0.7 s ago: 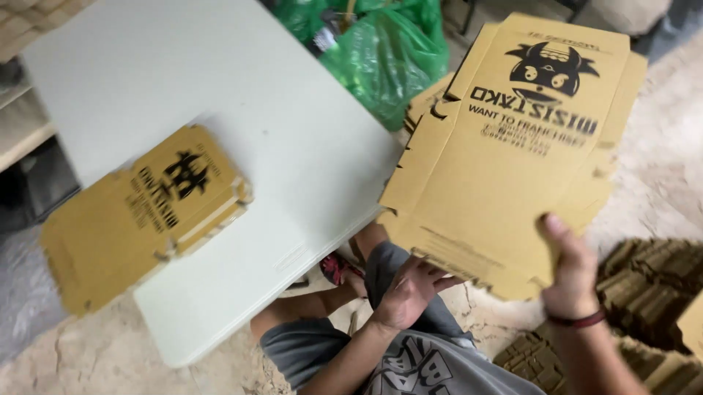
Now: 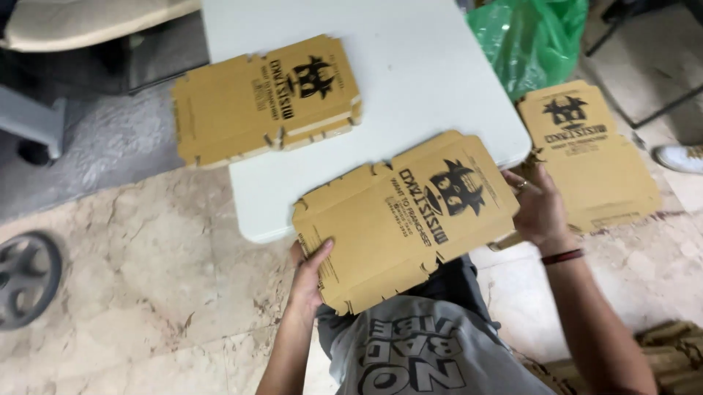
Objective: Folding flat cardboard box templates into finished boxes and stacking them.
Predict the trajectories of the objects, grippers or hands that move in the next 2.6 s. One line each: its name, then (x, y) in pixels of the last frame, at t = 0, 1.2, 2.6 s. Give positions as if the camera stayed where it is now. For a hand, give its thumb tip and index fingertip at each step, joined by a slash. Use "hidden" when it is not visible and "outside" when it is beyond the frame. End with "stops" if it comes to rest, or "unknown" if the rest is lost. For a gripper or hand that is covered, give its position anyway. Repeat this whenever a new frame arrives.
stack of flat printed cardboard box templates: (404, 219) (343, 138) (351, 134)
left hand: (335, 237)/(320, 233) (244, 177)/(220, 146) (186, 158)/(207, 136)
right hand: (528, 168)/(494, 167) (436, 117)/(452, 80) (430, 105)/(444, 80)

